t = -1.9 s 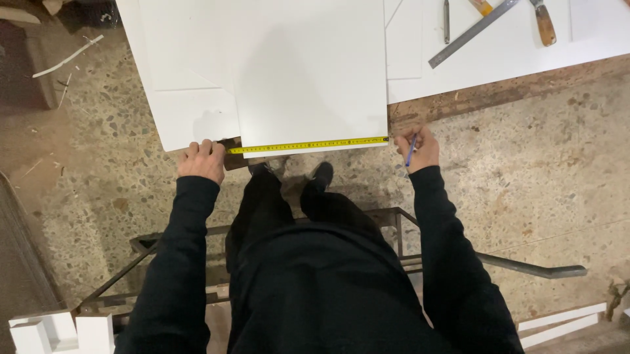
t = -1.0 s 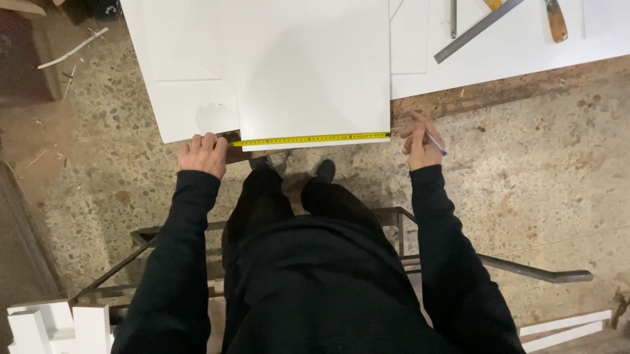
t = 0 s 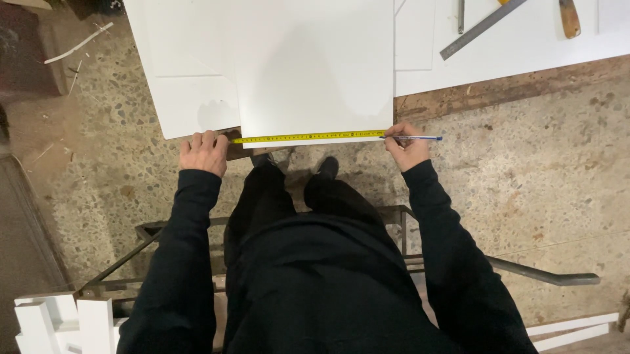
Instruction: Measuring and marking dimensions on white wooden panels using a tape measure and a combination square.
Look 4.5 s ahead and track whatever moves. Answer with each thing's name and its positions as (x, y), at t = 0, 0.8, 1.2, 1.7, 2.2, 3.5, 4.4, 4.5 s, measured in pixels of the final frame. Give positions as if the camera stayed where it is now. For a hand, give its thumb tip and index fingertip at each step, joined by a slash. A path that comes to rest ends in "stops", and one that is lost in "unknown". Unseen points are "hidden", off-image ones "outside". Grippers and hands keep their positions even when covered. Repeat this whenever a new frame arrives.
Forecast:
blue ballpoint pen: (411, 137) (409, 137) (410, 137) (410, 138) (386, 137) (375, 141) (351, 146) (350, 146)
right hand: (387, 140)/(389, 136) (386, 138)/(388, 136) (386, 138)/(388, 135) (386, 139)/(387, 136) (365, 137)/(364, 135) (353, 141)/(353, 137) (330, 147)/(331, 144) (329, 147)/(331, 144)

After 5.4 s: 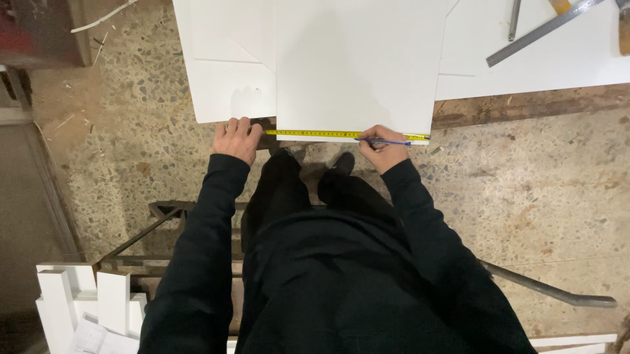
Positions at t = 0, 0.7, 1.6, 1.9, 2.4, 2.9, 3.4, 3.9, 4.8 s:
yellow tape measure: (333, 134) (331, 136) (317, 138) (312, 140) (309, 143) (306, 141) (296, 141) (291, 140) (291, 139)
blue ballpoint pen: (383, 142) (362, 146) (351, 140) (341, 144) (338, 148) (337, 147) (325, 146) (318, 148) (318, 147)
right hand: (361, 141)/(364, 138) (341, 144)/(341, 142) (329, 138)/(328, 136) (321, 142)/(321, 138) (320, 147)/(319, 142) (319, 143)/(318, 140) (304, 147)/(306, 144) (298, 148)/(300, 144) (298, 146)/(299, 143)

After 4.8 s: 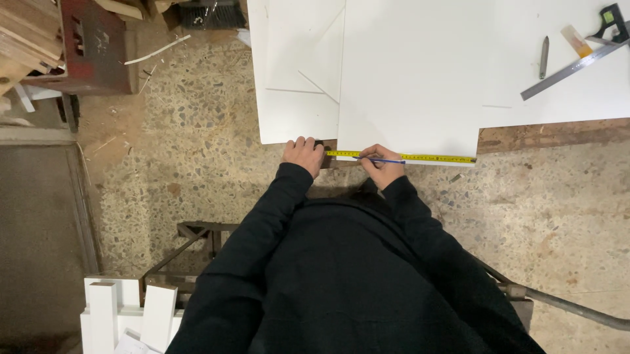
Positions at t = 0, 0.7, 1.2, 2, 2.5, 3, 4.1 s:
yellow tape measure: (352, 153) (353, 154) (353, 154) (352, 154) (352, 155) (353, 155) (381, 157)
blue ballpoint pen: (380, 160) (381, 161) (380, 160) (380, 160) (379, 161) (378, 161) (429, 169)
right hand: (362, 160)/(362, 157) (361, 161)/(363, 158) (360, 161)/(363, 158) (360, 161)/(362, 158) (359, 161)/(361, 158) (360, 161)/(362, 159) (410, 149)/(406, 145)

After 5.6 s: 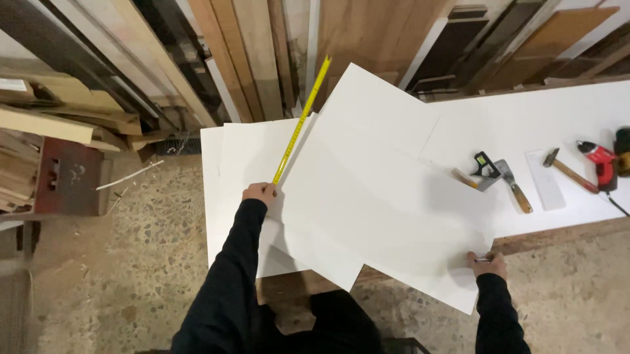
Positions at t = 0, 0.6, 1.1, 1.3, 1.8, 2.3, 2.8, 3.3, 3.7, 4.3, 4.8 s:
yellow tape measure: (298, 128) (303, 224) (374, 234) (341, 231) (284, 248) (285, 256) (291, 255) (291, 256) (295, 257) stops
blue ballpoint pen: (482, 260) (468, 151) (402, 268) (384, 299) (388, 337) outside (350, 304) (349, 297) (334, 291) stops
large white wooden panel: (386, 206) (384, 172) (381, 183) (341, 214) stops
left hand: (274, 183)/(275, 192) (301, 294)/(303, 300) (340, 308)/(342, 315) (265, 278)/(265, 275) (223, 224)/(219, 222) (233, 216)/(231, 214) (240, 219)/(239, 219) stops
right hand: (471, 253)/(492, 255) (451, 152)/(469, 147) (386, 264)/(402, 243) (377, 287)/(393, 270) (384, 324)/(390, 325) outside (340, 290)/(335, 285) (332, 284)/(332, 283) (316, 276)/(319, 276) stops

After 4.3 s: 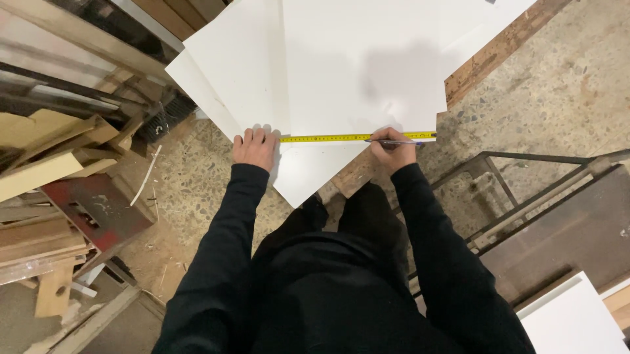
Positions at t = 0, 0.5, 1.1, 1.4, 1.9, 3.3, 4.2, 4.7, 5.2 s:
blue ballpoint pen: (394, 142) (394, 142) (394, 142) (405, 140) (456, 152) (447, 144) stops
right hand: (373, 143)/(375, 141) (373, 143)/(375, 140) (372, 142)/(375, 141) (382, 140)/(384, 139) (438, 145)/(439, 141) (424, 142)/(426, 138) stops

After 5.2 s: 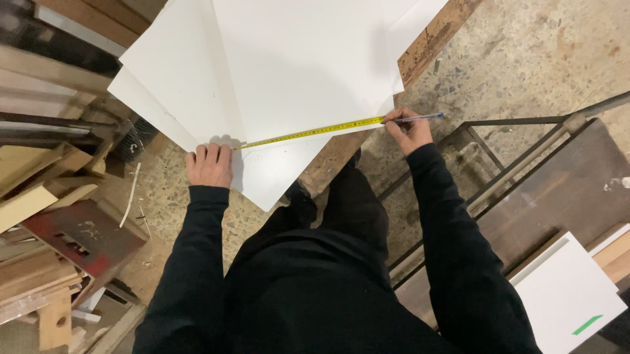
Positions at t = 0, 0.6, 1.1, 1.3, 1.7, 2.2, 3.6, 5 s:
yellow tape measure: (303, 134) (304, 133) (294, 138) (266, 144) (257, 145) (261, 144) (263, 145) hidden
blue ballpoint pen: (412, 118) (412, 117) (326, 139) (293, 144) (287, 146) (294, 146) (294, 147) (402, 98)
left hand: (229, 149)/(224, 151) (229, 148)/(224, 151) (226, 152)/(224, 155) (228, 153)/(224, 156) (227, 151)/(223, 151) (226, 154)/(226, 152) (232, 151)/(226, 154) (255, 108)/(239, 96)
right hand: (388, 124)/(388, 121) (388, 122)/(389, 120) (306, 146)/(306, 144) (275, 151)/(275, 147) (268, 151)/(270, 146) (273, 149)/(276, 146) (274, 151)/(277, 147) (389, 84)/(388, 83)

